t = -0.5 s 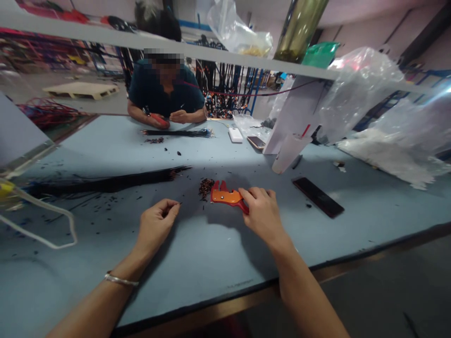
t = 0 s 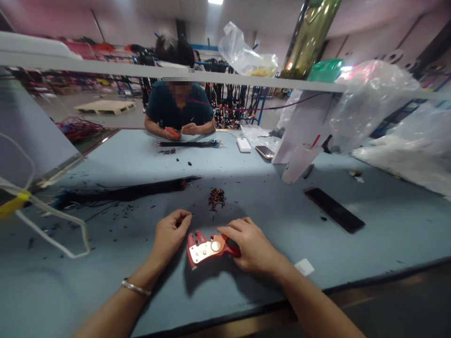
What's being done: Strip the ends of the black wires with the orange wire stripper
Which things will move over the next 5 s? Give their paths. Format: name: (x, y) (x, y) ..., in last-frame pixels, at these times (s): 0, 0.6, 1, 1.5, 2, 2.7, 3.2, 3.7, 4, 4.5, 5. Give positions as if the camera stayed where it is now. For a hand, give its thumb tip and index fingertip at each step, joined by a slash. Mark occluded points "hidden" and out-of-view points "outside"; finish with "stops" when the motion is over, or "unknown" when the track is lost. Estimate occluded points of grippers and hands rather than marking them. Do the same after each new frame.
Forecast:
orange wire stripper: (211, 248) (236, 210) (235, 210) (235, 211) (235, 211) (234, 211) (234, 211) (234, 211) (229, 219) (225, 223) (224, 223)
right hand: (234, 251)/(218, 232) (233, 240)/(226, 223) (234, 239)/(227, 223) (234, 239)/(227, 223) (234, 237)/(228, 223) (233, 239)/(227, 224) (233, 238)/(227, 224) (233, 240)/(227, 226) (231, 245)/(222, 233) (230, 252)/(219, 239) (229, 252)/(219, 239)

